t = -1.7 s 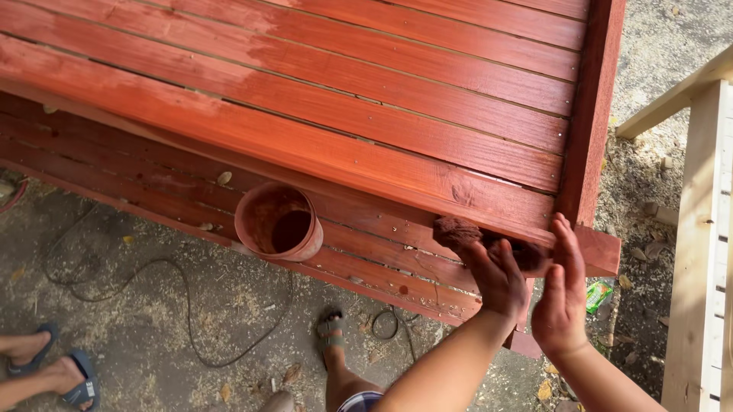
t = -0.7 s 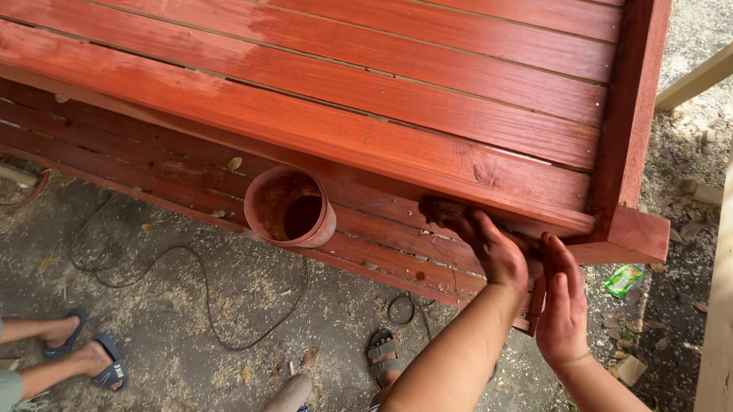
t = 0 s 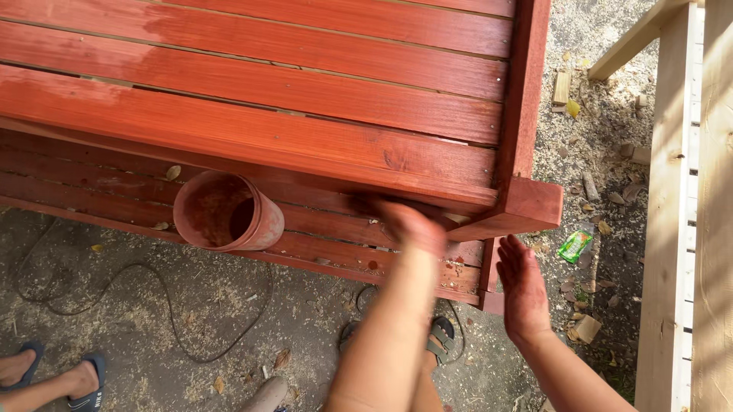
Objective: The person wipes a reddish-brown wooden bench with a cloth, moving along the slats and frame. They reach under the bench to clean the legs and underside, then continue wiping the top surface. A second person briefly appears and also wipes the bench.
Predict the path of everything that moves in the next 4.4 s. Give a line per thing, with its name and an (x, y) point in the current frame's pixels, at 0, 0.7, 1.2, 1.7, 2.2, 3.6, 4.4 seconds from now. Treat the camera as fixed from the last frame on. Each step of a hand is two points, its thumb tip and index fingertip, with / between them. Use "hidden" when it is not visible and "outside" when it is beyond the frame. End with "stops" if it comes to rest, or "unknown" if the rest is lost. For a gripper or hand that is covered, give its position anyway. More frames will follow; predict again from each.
reddish-brown stained cloth: (384, 208) (454, 243) (456, 241) (436, 226) (437, 225) (452, 215) (423, 218)
left hand: (370, 200)/(384, 180) (432, 211)/(455, 205) (450, 224)/(463, 222) (456, 218)/(462, 232) (457, 218)/(461, 231) (460, 229)/(459, 237) (438, 226)/(436, 233)
right hand: (532, 253)/(509, 237) (546, 263)/(523, 247) (536, 259)/(514, 243) (537, 255)/(517, 237) (529, 258)/(510, 242) (514, 255)/(501, 242) (502, 250)/(489, 237)

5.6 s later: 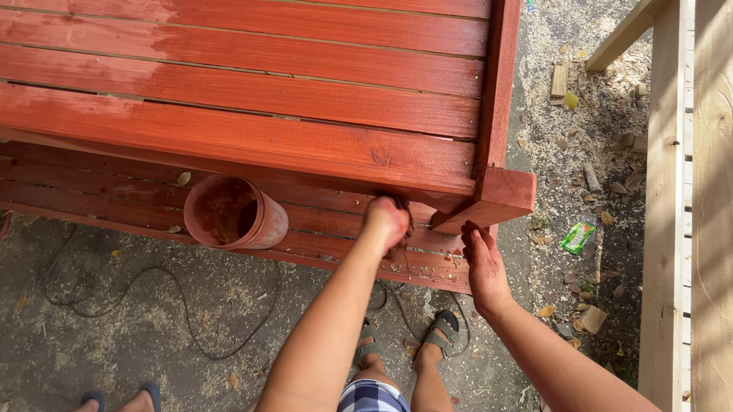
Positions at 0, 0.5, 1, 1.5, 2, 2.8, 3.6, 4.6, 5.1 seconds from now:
reddish-brown stained cloth: (402, 217) (407, 237) (351, 216) (428, 215) (448, 237) (462, 242) (222, 173) (310, 148) (141, 118)
left hand: (404, 208)/(408, 212) (459, 217)/(451, 220) (389, 197)/(377, 198) (458, 229)/(447, 217) (444, 219)/(442, 215) (467, 231)/(468, 219) (243, 164)/(234, 155) (335, 164)/(316, 140) (179, 122)/(168, 116)
right hand: (476, 233)/(469, 223) (486, 234)/(478, 224) (484, 227)/(473, 217) (500, 241)/(487, 229) (507, 249)/(495, 238) (525, 268)/(513, 260) (470, 235)/(461, 226) (453, 202)/(435, 200) (398, 204)/(386, 204)

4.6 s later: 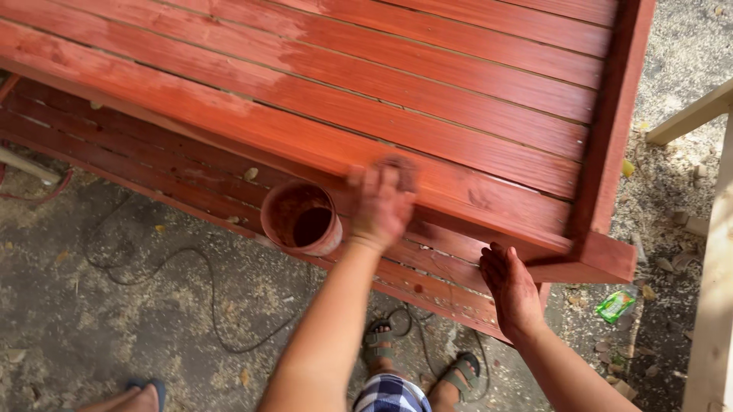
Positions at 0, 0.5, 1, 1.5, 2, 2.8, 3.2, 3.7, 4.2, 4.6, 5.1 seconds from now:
reddish-brown stained cloth: (392, 174) (242, 118) (443, 180) (626, 276) (662, 240) (552, 176) (566, 116) (575, 28) outside outside outside
left hand: (412, 193)/(399, 168) (275, 127)/(264, 119) (465, 203)/(458, 196) (682, 272)/(702, 277) (707, 246)/(675, 216) (542, 217)/(562, 176) (558, 144)/(574, 116) (567, 45)/(583, 27) outside outside outside
right hand: (514, 251)/(491, 244) (456, 241)/(440, 237) (481, 272)/(473, 261) (565, 303)/(554, 281) (692, 263)/(684, 225) (687, 195)/(664, 182) (688, 176)/(663, 169) (660, 104)/(637, 105) (616, 41)/(599, 48) outside/(596, 3) outside/(588, 6)

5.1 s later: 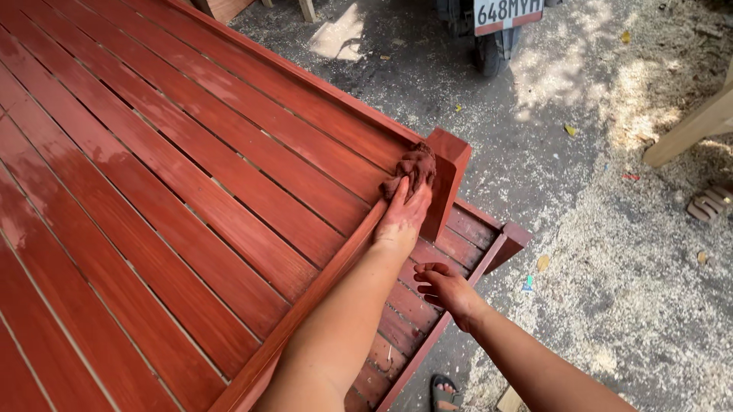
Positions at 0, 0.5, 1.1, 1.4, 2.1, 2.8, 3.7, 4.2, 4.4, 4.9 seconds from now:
reddish-brown stained cloth: (413, 169) (303, 308) (288, 327) (370, 248) (374, 238) outside (376, 259) (316, 323) (347, 288) (319, 320)
left hand: (416, 219)/(426, 191) (304, 366)/(311, 332) (297, 369)/(307, 334) (366, 288)/(378, 261) (380, 264)/(385, 237) outside (377, 283)/(378, 257) (320, 352)/(322, 320) (350, 313)/(352, 281) (322, 359)/(317, 326)
right hand: (424, 272)/(416, 270) (325, 341)/(315, 329) (316, 347)/(307, 334) (415, 284)/(407, 273) (433, 304)/(423, 295) (294, 382)/(289, 376) (404, 307)/(401, 300) (356, 337)/(354, 326) (374, 327)/(372, 315) (334, 321)/(328, 304)

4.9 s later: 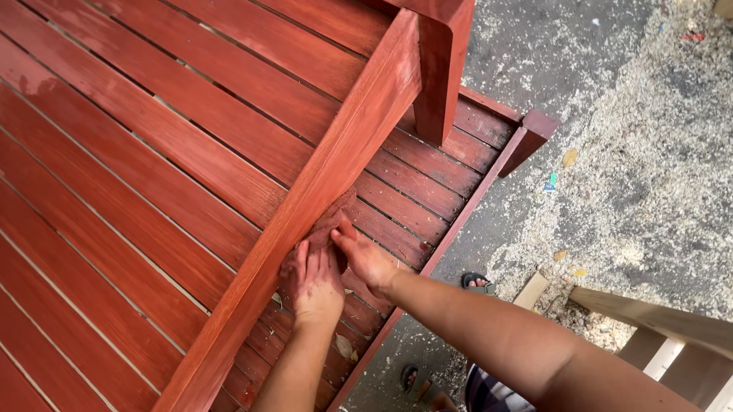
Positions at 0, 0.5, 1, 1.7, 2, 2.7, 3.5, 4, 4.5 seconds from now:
reddish-brown stained cloth: (323, 237) (333, 226) (355, 199) (350, 200) (397, 136) (400, 82) (402, 130) (383, 183) (389, 197)
left hand: (332, 273)/(323, 242) (349, 274)/(344, 237) (354, 250)/(354, 216) (351, 254)/(351, 218) (386, 192)/(388, 154) (392, 173)/(377, 133) (379, 181)/(387, 144) (349, 212)/(347, 204) (369, 189)/(385, 169)
right hand: (337, 236)/(331, 219) (324, 237)/(342, 209) (331, 219)/(356, 190) (321, 220)/(353, 190) (366, 129)/(388, 118) (357, 59)/(375, 57) (395, 77)/(388, 82) (423, 128)/(429, 136) (375, 217)/(395, 129)

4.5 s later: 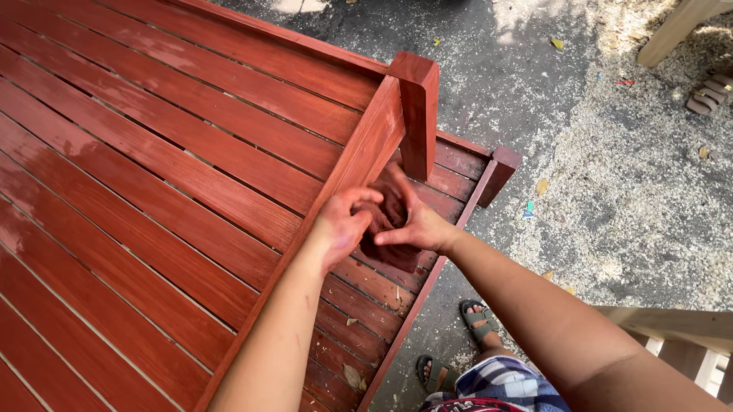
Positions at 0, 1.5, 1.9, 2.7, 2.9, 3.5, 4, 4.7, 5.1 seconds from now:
reddish-brown stained cloth: (387, 223) (405, 151) (405, 156) (389, 158) (387, 159) (400, 133) (387, 137) (370, 152) (346, 183)
left hand: (370, 217)/(381, 200) (370, 172)/(349, 139) (370, 175)/(351, 140) (364, 186)/(345, 141) (365, 185)/(345, 142) (369, 178)/(345, 136) (322, 160)/(322, 137) (262, 240)/(265, 212) (304, 225)/(303, 210)
right hand: (377, 241)/(388, 167) (391, 130)/(391, 131) (395, 136)/(392, 143) (355, 140)/(355, 168) (361, 123)/(358, 164) (370, 93)/(376, 115) (358, 167)/(374, 133) (346, 196)/(342, 164) (330, 213)/(336, 175)

